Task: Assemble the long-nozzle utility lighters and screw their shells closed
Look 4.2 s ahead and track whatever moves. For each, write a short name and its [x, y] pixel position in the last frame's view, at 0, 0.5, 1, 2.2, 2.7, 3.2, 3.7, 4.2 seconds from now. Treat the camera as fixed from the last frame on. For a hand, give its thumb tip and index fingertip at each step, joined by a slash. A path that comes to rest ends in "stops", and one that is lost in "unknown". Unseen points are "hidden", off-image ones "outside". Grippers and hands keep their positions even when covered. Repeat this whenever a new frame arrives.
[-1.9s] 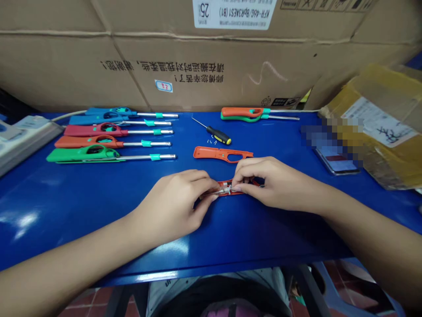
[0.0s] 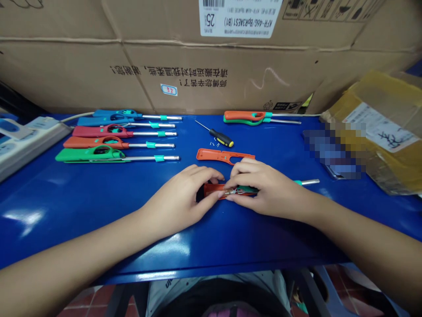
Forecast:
left hand: [222, 195]/[224, 186] [214, 193]/[220, 185] [214, 194]/[234, 190] [217, 198]/[238, 196] [221, 199]/[232, 197] [222, 198]/[232, 195] [218, 182]/[220, 176] [211, 163]/[212, 149]
right hand: [230, 197]/[226, 195] [244, 189]/[237, 180] [249, 191]/[243, 186] [248, 191]/[238, 185] [252, 181]/[251, 180] [255, 188]/[258, 189] [248, 159]/[247, 152] [250, 160]/[254, 162]

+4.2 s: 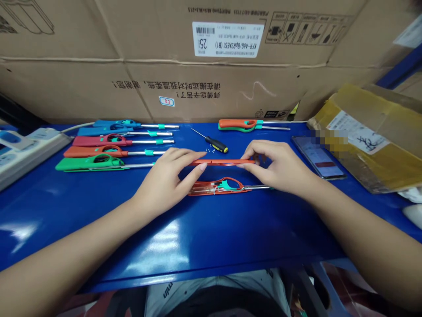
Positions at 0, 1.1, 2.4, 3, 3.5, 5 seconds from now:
orange lighter shell half: [223, 162] [218, 185] [218, 186] [216, 184] [220, 179] [225, 178]
left hand: [206, 168]/[207, 155] [206, 193]/[207, 182] [204, 194]/[207, 182] [201, 191]/[204, 178] [207, 188]/[210, 178] [208, 185]/[207, 187]
right hand: [242, 165]/[246, 167] [227, 194]/[221, 182] [227, 193]/[220, 179] [245, 183]/[242, 186] [238, 186]/[229, 176] [242, 181]/[250, 182]

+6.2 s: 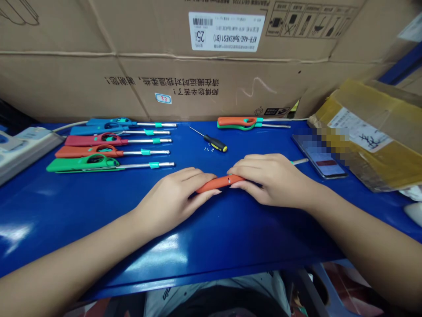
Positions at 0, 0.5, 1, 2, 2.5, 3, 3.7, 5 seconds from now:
orange long-nozzle lighter body: [229, 181] [230, 177] [228, 174] [232, 174] [232, 173] [234, 170] [234, 169] [231, 183]
orange lighter shell half: [223, 180] [224, 176] [222, 172] [225, 174] [226, 173] [227, 169] [228, 168] [225, 183]
left hand: [216, 194]/[219, 182] [214, 189]/[219, 181] [215, 179]/[217, 170] [212, 188]/[217, 174] [212, 187]/[216, 174] [210, 183]/[210, 168] [213, 181]/[212, 181] [214, 190]/[216, 174]
right hand: [235, 184]/[232, 180] [237, 180]/[232, 176] [234, 184]/[223, 168] [247, 173]/[240, 170] [255, 170]/[252, 174] [260, 169]/[261, 173] [244, 172]/[242, 170] [227, 159]/[229, 152]

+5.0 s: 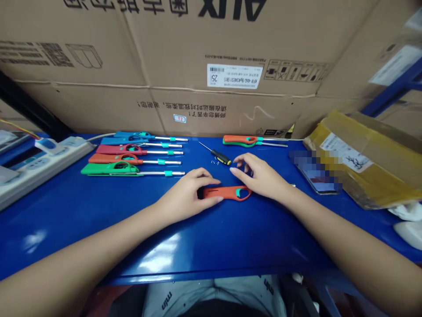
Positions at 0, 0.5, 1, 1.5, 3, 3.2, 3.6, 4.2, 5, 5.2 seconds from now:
orange lighter shell half: [229, 192] [230, 193] [230, 193] [230, 193] [230, 193] [230, 193] [230, 193] [230, 193] [233, 199] [233, 200]
black and yellow screwdriver: [218, 155] [221, 153] [239, 155] [246, 153] [247, 161] [247, 161] [246, 160] [250, 158] [218, 165] [210, 176]
small silver screw: hidden hidden [212, 162] [209, 180] [215, 193] [215, 193] [215, 192] [214, 190] [206, 201] [202, 205]
left hand: [220, 197]/[221, 184] [212, 163]/[212, 157] [216, 160]/[214, 155] [211, 180]/[208, 186] [219, 193]/[216, 199] [219, 192]/[216, 200] [218, 192]/[215, 199] [215, 185]/[217, 191] [221, 217]/[219, 201] [221, 218]/[219, 201]
right hand: [231, 172]/[233, 165] [225, 159]/[227, 162] [242, 156]/[243, 164] [255, 145]/[255, 152] [272, 150]/[254, 148] [272, 150]/[254, 148] [269, 151]/[257, 153] [269, 143]/[262, 154] [236, 148]/[232, 152] [233, 161]/[229, 163]

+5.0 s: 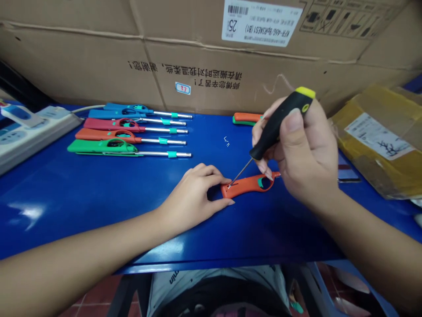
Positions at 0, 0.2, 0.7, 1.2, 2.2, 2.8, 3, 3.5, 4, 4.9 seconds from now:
black and yellow screwdriver: [272, 133] [265, 149] [265, 155] [264, 157] [262, 160] [262, 159] [260, 159] [258, 156] [260, 156] [257, 154]
right hand: [284, 113]/[269, 122] [275, 134]/[264, 138] [277, 146]/[265, 144] [276, 149]/[265, 147] [268, 164]/[261, 155] [267, 165]/[262, 154] [264, 162]/[260, 152] [252, 167]/[253, 143] [253, 166]/[252, 142] [249, 166]/[253, 138]

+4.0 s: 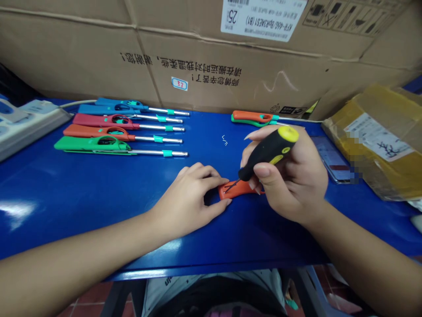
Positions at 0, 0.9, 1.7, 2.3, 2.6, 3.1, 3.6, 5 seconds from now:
black and yellow screwdriver: [259, 158] [256, 155] [256, 157] [255, 159] [257, 158] [255, 156] [266, 164] [262, 162]

